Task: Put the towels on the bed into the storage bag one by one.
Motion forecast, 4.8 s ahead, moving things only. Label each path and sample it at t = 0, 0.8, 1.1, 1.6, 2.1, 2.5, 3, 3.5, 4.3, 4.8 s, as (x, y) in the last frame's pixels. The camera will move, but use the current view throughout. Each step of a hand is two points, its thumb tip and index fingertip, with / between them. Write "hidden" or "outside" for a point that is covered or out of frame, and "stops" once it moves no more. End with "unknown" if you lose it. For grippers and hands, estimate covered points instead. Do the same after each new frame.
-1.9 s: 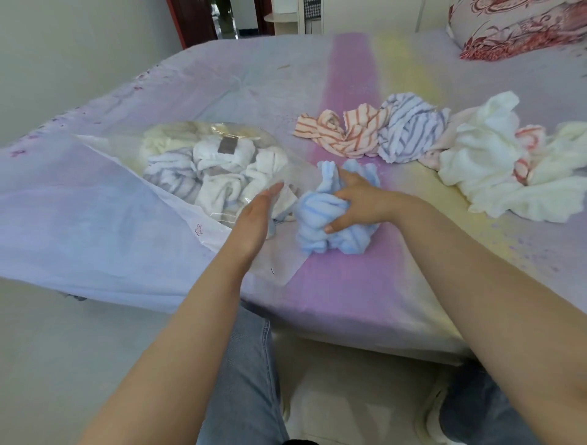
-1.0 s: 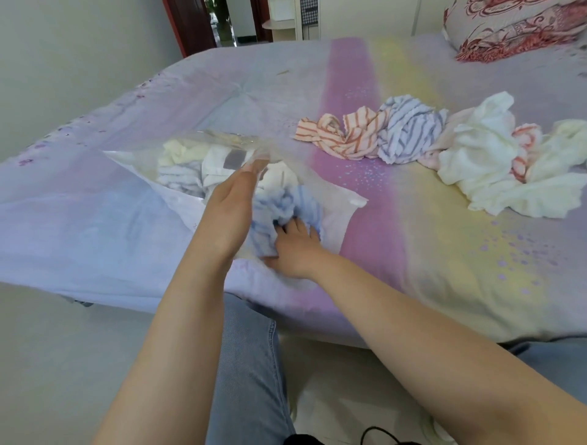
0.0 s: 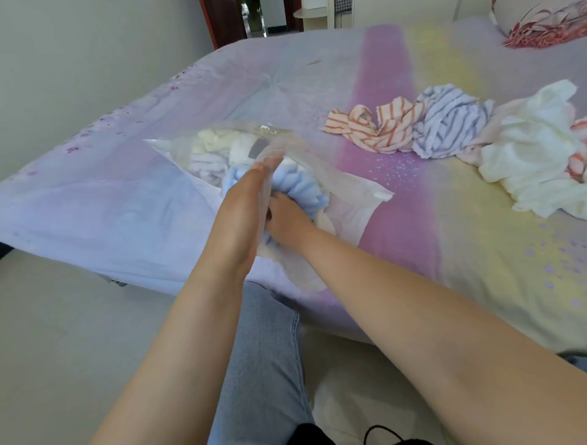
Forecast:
clear plastic storage bag: (271, 188) (287, 177) (289, 168) (293, 169) (286, 178) (280, 180) (278, 182) (278, 179) (270, 180) (267, 179)
blue striped towel: (280, 188) (294, 184) stops
peach towel with orange stripes: (376, 126) (376, 126) (387, 118) (384, 125) (423, 174) (423, 220) (413, 238) (341, 224) (317, 217) (261, 149)
left hand: (265, 168)/(279, 163) (331, 152)/(338, 140) (353, 150)/(349, 137) (338, 158)/(341, 148) (335, 178)/(333, 166) (325, 186)/(322, 201) (316, 179)/(323, 165) (314, 179)/(326, 160) (297, 186)/(310, 165) (279, 167)/(287, 138)
right hand: (262, 207)/(259, 208) (414, 172)/(407, 162) (386, 157)/(383, 149) (397, 156)/(389, 152) (443, 181)/(444, 192) (446, 150)/(433, 165) (387, 245)/(400, 183) (319, 202)/(327, 197) (324, 229)/(326, 211) (274, 184)/(270, 165)

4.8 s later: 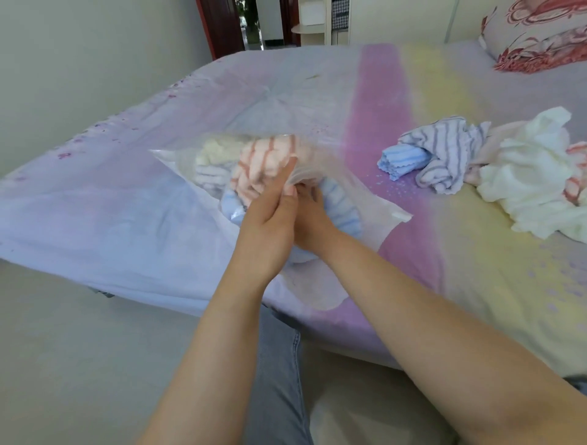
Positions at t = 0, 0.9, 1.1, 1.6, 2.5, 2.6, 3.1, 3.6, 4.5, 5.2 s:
clear plastic storage bag: (275, 197) (279, 194) (281, 196) (291, 196) (290, 199) (290, 199) (290, 200) (286, 201) (290, 210) (282, 197)
peach towel with orange stripes: (266, 165) (252, 159) (278, 165) stops
grey-lavender striped towel: (450, 151) (450, 151) (450, 151) (455, 144) (448, 237) (438, 237) (437, 244) (446, 221) (395, 277) (291, 196)
left hand: (288, 186)/(296, 157) (277, 164)/(291, 145) (290, 170)/(315, 165) (334, 176)/(329, 160) (326, 180)/(325, 163) (327, 180)/(325, 165) (324, 184)/(326, 167) (320, 186)/(322, 170) (313, 233)/(305, 206) (263, 214)/(267, 191)
right hand: (279, 200)/(274, 180) (263, 191)/(263, 172) (310, 219)/(299, 216) (431, 176)/(427, 168) (415, 255)/(426, 260) (425, 214)/(434, 220) (426, 228)/(433, 248) (486, 173)/(490, 185) (392, 279)/(394, 274) (284, 224)/(302, 185)

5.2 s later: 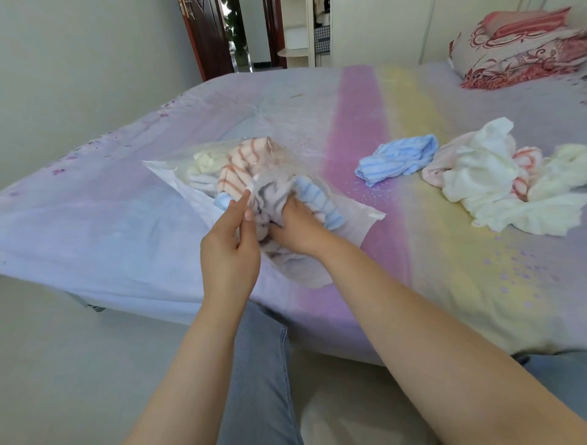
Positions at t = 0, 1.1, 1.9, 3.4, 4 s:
grey-lavender striped towel: (272, 199) (257, 196) (257, 201) (240, 196) (240, 196)
left hand: (244, 210)/(247, 191) (229, 204)/(235, 188) (257, 255)/(270, 273) (364, 236)/(347, 252) (358, 225)/(363, 220)
right hand: (267, 224)/(283, 190) (253, 222)/(256, 199) (262, 239)/(248, 220) (394, 204)/(383, 194) (371, 189)/(373, 171)

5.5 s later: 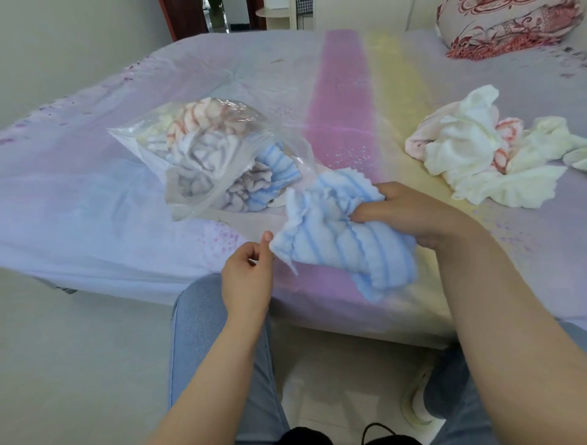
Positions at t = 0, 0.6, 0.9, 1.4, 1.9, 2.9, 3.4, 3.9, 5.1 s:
clear plastic storage bag: (225, 165) (226, 171) (233, 175) (233, 175) (234, 173) (235, 171) (243, 176) (243, 176) (226, 175)
blue striped towel: (344, 234) (296, 168) (263, 190) (259, 193) (263, 193) (260, 203) stops
cream towel: (509, 185) (509, 185) (509, 185) (509, 185) (509, 185) (509, 185) (514, 178) (458, 210) (314, 207)
left hand: (267, 239)/(265, 270) (269, 246)/(272, 266) (274, 244)/(276, 262) (280, 241)/(284, 260) (284, 244)/(289, 259) (312, 246)/(320, 262) (382, 236)/(393, 236) (413, 253)/(395, 214) (276, 249)/(275, 297)
right hand: (348, 217)/(341, 215) (308, 167)/(312, 159) (278, 226)/(253, 221) (243, 215)/(245, 228) (260, 199)/(245, 213) (332, 216)/(310, 212) (469, 208)/(478, 187) (398, 241)/(409, 255) (319, 221)/(319, 187)

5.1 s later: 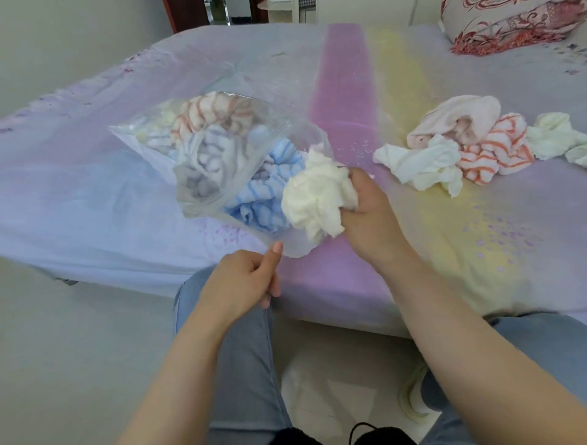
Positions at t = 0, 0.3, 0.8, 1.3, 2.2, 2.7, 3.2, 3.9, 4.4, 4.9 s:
clear plastic storage bag: (229, 165) (238, 166) (240, 168) (250, 161) (247, 161) (247, 162) (242, 158) (243, 163) (248, 163) (244, 170)
cream towel: (318, 195) (262, 149) (280, 164) (302, 155) stops
off-white towel: (426, 164) (426, 164) (426, 164) (429, 158) (390, 212) (386, 238) (313, 203) (239, 153) (238, 155) (236, 161)
left hand: (279, 239)/(277, 287) (260, 230)/(275, 255) (260, 227)/(283, 255) (287, 211)/(312, 231) (288, 214)/(315, 233) (289, 217)/(315, 236) (276, 226)/(298, 251) (265, 224)/(286, 252) (257, 220)/(281, 240) (391, 249)/(392, 242)
right hand: (322, 212)/(323, 178) (276, 184)/(258, 163) (283, 186)/(289, 142) (400, 175)/(401, 161) (410, 190)/(404, 177) (361, 246)/(368, 213) (315, 207)/(318, 186) (253, 183)/(255, 167) (264, 179)/(248, 179) (431, 181)/(422, 181)

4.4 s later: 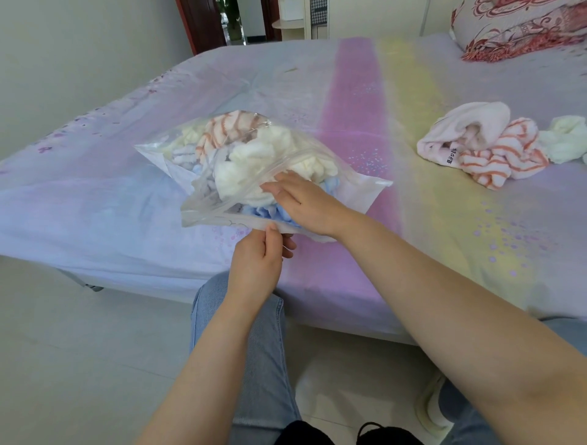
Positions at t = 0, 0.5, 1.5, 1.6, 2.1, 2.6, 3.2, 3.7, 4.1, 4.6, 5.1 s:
clear plastic storage bag: (261, 172) (258, 180) (258, 180) (258, 180) (258, 180) (258, 180) (252, 178) (253, 179) (250, 179) (249, 174) (262, 179)
pink towel with bright orange stripes: (504, 154) (504, 154) (447, 206) (443, 202) (386, 219) (375, 240) (274, 209) (248, 212) (236, 186) (250, 188) (270, 201)
left hand: (270, 225)/(292, 243) (400, 252)/(401, 246) (398, 240)/(393, 193) (387, 238)/(386, 199) (299, 236)/(318, 225) (268, 232)/(210, 208) (258, 239)/(264, 254) (232, 222)/(243, 227) (228, 220)/(242, 232) (242, 213)/(247, 231) (359, 212)/(362, 202)
right hand: (276, 187)/(262, 188) (439, 187)/(430, 186) (425, 208)/(454, 170) (430, 207)/(446, 191) (382, 207)/(390, 193) (376, 237)/(372, 230) (278, 194)/(292, 175) (265, 219)/(259, 222) (218, 195)/(225, 217) (240, 196)/(231, 213) (430, 174)/(433, 167)

